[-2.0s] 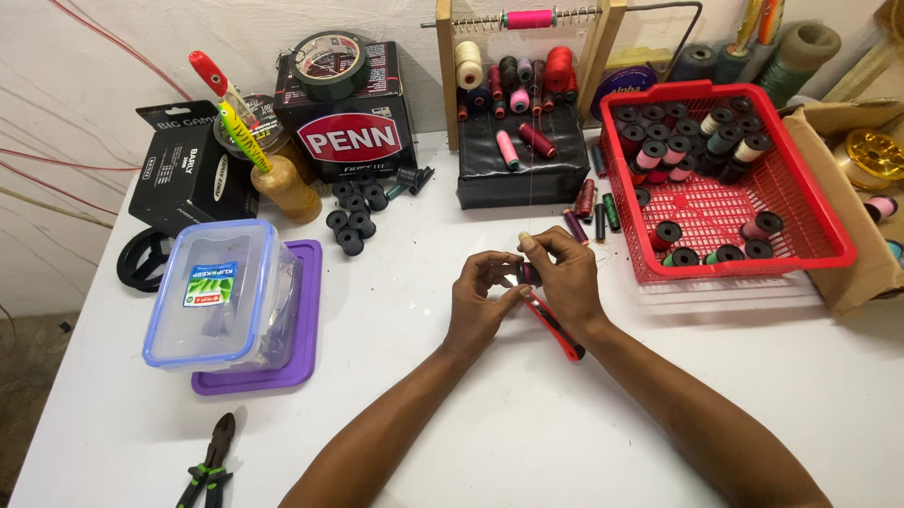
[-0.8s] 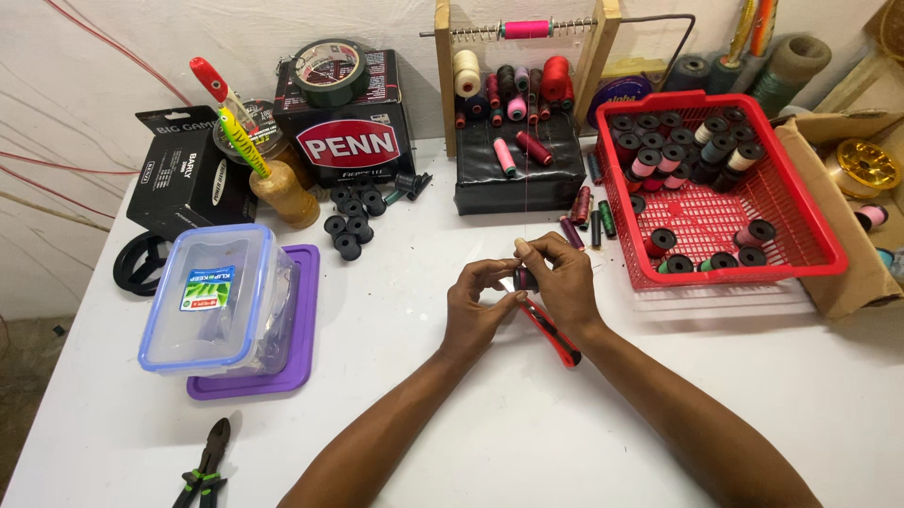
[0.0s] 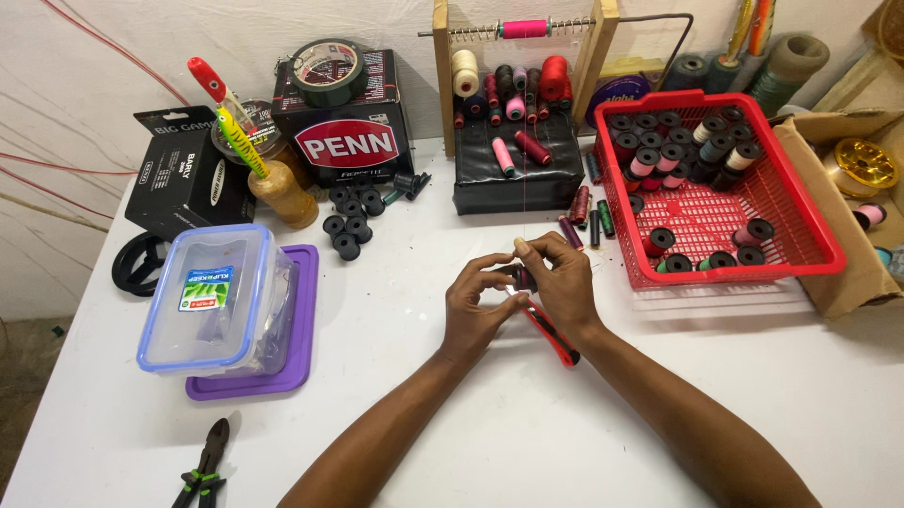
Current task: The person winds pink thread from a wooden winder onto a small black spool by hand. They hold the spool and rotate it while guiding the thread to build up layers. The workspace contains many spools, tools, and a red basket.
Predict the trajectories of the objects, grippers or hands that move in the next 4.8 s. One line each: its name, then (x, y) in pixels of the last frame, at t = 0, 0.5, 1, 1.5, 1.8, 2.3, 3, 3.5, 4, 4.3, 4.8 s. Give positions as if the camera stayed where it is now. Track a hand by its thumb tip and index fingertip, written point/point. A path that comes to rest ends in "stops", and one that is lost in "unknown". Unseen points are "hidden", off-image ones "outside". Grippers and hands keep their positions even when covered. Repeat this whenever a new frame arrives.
left hand: (531, 294)/(513, 283) (529, 292)/(514, 282) (526, 291)/(513, 289) (529, 291)/(513, 285) (529, 290)/(516, 290) (527, 290)/(512, 284) (527, 291)/(513, 286) (531, 295)/(502, 267) (527, 290)/(513, 280) stops

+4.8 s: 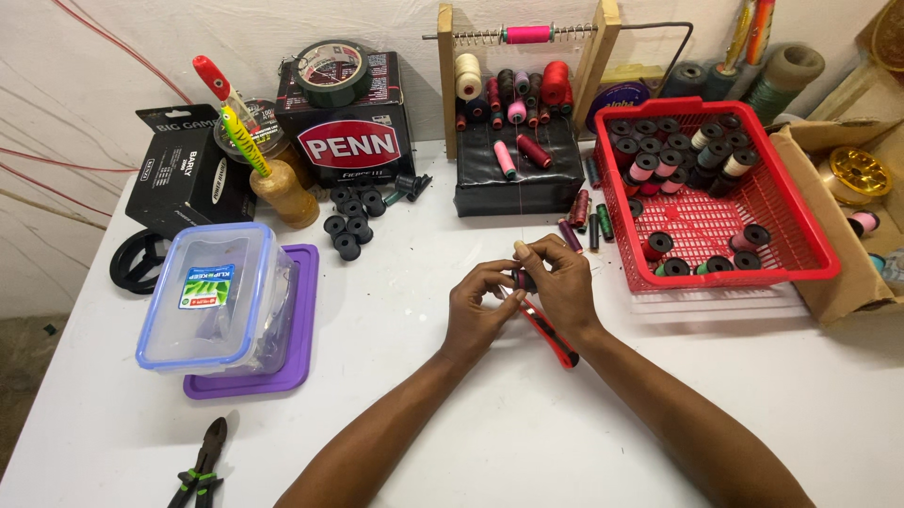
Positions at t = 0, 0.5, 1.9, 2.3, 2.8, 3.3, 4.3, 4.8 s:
left hand: (527, 291)/(512, 286) (528, 293)/(510, 279) (527, 294)/(501, 264) (525, 293)/(498, 262) (525, 293)/(500, 260) (523, 294)/(500, 264) (528, 295)/(509, 273) (528, 293)/(512, 280)

